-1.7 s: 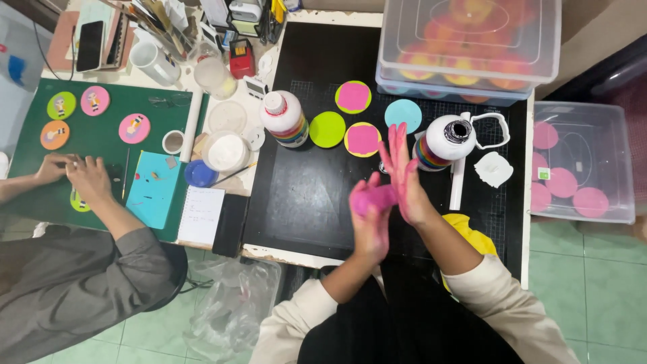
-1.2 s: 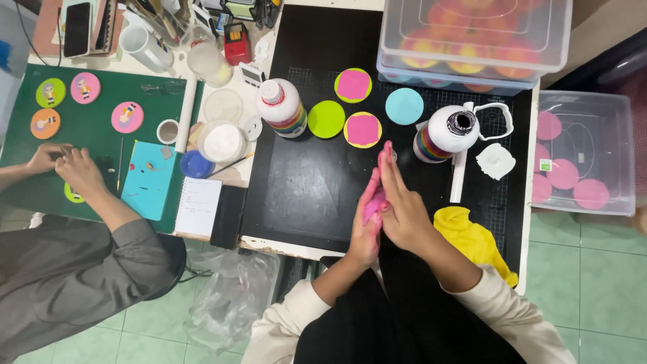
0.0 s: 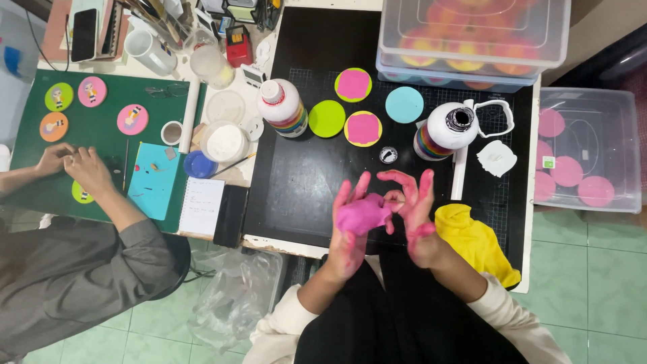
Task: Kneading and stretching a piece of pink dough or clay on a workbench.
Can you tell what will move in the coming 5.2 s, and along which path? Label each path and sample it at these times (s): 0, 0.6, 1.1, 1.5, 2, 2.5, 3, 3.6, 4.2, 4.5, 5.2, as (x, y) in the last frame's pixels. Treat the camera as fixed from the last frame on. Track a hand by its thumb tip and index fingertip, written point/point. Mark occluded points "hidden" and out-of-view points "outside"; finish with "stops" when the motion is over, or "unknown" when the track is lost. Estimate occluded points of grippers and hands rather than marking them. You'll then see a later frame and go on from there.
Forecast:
lump of pink clay: (363, 214) (351, 198) (375, 192) (378, 189) (376, 190) (372, 201) (371, 207) (368, 206) (379, 229) (366, 191) (356, 182)
left hand: (349, 237)/(347, 179) (319, 215)/(326, 167) (371, 206)/(350, 168) (368, 199)/(364, 187) (364, 215)/(365, 195) (366, 202)/(366, 191) (357, 231)/(359, 216) (379, 224)/(372, 196) (374, 232)/(378, 227) (356, 212)/(361, 191) (346, 189)/(353, 175)
right hand: (437, 234)/(428, 168) (392, 193)/(396, 154) (378, 201)/(404, 171) (379, 194)/(397, 162) (387, 183)/(392, 152) (360, 212)/(396, 165) (401, 177)/(401, 164) (388, 183)/(375, 169) (383, 187)/(387, 210) (408, 181)/(397, 154) (416, 184)/(417, 159)

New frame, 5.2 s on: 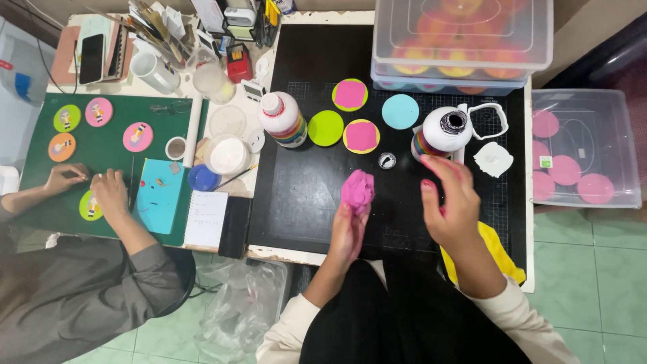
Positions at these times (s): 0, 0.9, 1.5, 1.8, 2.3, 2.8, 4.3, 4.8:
lump of pink clay: (358, 189) (389, 225) (384, 181) (392, 178) (388, 195) (398, 187) (393, 186) (383, 203)
yellow disc with pink patch: (361, 136) (361, 136) (361, 136) (361, 136) (361, 136) (361, 136) (367, 138) (343, 172)
small black-and-white bottle cap: (386, 161) (386, 161) (386, 161) (386, 161) (371, 183) (389, 152) stops
left hand: (348, 196)/(355, 182) (350, 216)/(355, 190) (286, 208)/(299, 189) (273, 209)/(284, 193) (280, 213)/(288, 201) (357, 177)/(354, 144) (362, 160)/(380, 128) (341, 196)/(356, 161)
right hand: (416, 188)/(415, 164) (413, 231)/(395, 215) (415, 213)/(408, 193) (406, 182)/(405, 166) (383, 203)/(388, 189) (398, 185)/(402, 166) (399, 180)/(402, 160) (376, 212)/(383, 190)

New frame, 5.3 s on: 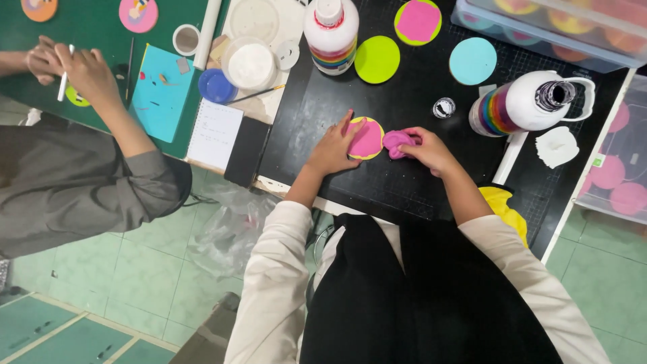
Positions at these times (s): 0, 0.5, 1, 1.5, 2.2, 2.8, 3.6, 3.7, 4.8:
lump of pink clay: (397, 144) (402, 156) (408, 151) (411, 152) (398, 179) (404, 180) (408, 177) (403, 176) (390, 168)
left hand: (361, 165)/(367, 120) (358, 160)/(344, 120) (335, 180)/(305, 149) (324, 177)/(301, 149) (396, 190)/(396, 159) (398, 184)/(393, 176) (391, 190)/(397, 169) (389, 180)/(400, 173) (387, 168)/(393, 156)
right hand: (397, 146)/(402, 129) (399, 166)/(401, 144) (406, 162)/(406, 139) (411, 169)/(406, 150) (418, 178)/(416, 146) (395, 193)/(429, 158) (409, 239)/(425, 166) (399, 239)/(405, 183) (446, 208)/(464, 166)

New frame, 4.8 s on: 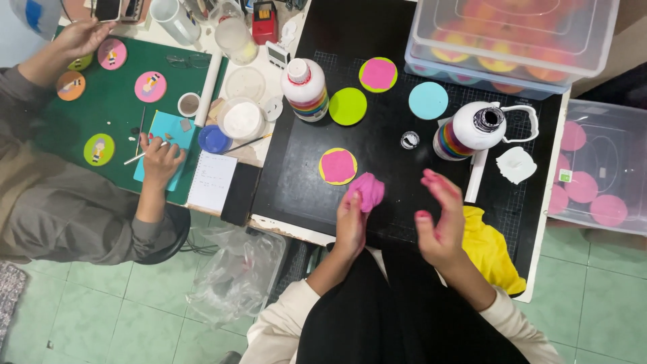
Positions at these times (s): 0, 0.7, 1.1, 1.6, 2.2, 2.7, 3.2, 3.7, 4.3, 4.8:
lump of pink clay: (367, 191) (385, 195) (400, 199) (388, 210) hidden hidden hidden hidden hidden hidden
left hand: (363, 190)/(367, 180) (358, 181)/(364, 181) (316, 188)/(335, 180) (252, 216)/(273, 200) (247, 250)/(265, 234) (248, 248)/(265, 234) (248, 249)/(263, 235) (249, 234)/(267, 219) (392, 164)/(410, 154) (395, 167)/(420, 163)
right hand: (408, 215)/(418, 177) (410, 189)/(408, 154) (403, 183)/(388, 171) (317, 141)/(307, 136) (243, 143)/(252, 130) (232, 123)/(247, 129) (245, 117)/(234, 117) (250, 96)/(242, 107) (372, 201)/(375, 174) (398, 192)/(402, 164)

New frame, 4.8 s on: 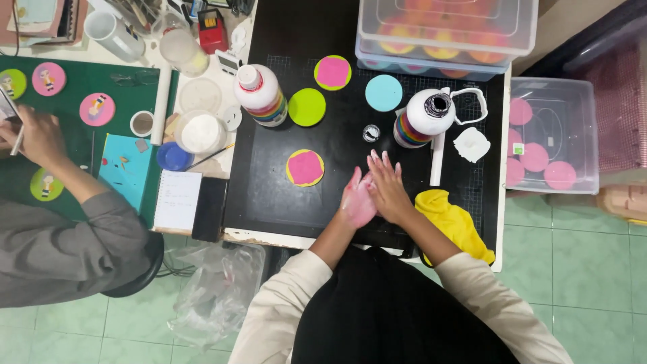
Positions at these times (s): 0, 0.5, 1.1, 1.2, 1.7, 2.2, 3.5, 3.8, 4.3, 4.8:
lump of pink clay: hidden (362, 200) (368, 188) (373, 185) (365, 189) (363, 194) (349, 197) (353, 208) (360, 207) (340, 180)
left hand: (358, 165)/(381, 157) (331, 174)/(340, 168) (368, 194)/(357, 173) (371, 193)/(366, 173) (367, 191)/(365, 180) (349, 208)/(353, 196) (352, 193)/(359, 181) (360, 205)/(357, 188) (365, 217)/(359, 205) (336, 183)/(325, 170)
right hand: (364, 188)/(364, 161) (363, 201)/(356, 185) (378, 160)/(366, 156) (389, 159)/(371, 154) (374, 182)/(363, 157) (383, 161)/(369, 156) (343, 204)/(340, 163) (359, 234)/(340, 175) (356, 176)/(365, 194) (337, 216)/(334, 180)

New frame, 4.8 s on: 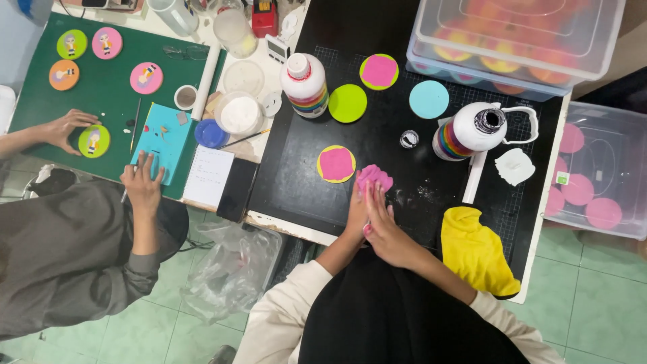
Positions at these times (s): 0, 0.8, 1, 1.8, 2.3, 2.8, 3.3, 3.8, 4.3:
lump of pink clay: (374, 181) (398, 198) (381, 193) (286, 207) (283, 207) (339, 205) (394, 210) (387, 188) (381, 207)
left hand: (369, 183)/(358, 168) (389, 216)/(387, 198) (379, 193)/(380, 183) (280, 209)/(295, 204) (277, 209)/(292, 204) (346, 213)/(337, 192) (398, 215)/(396, 209) (391, 187)/(378, 178) (374, 166)/(375, 154)
right hand: (368, 217)/(369, 180) (446, 159)/(415, 161) (383, 223)/(370, 193) (376, 182)/(357, 168) (375, 181)/(361, 170) (363, 185)/(356, 175) (408, 170)/(400, 195) (388, 212)/(393, 180) (394, 211)/(390, 174)

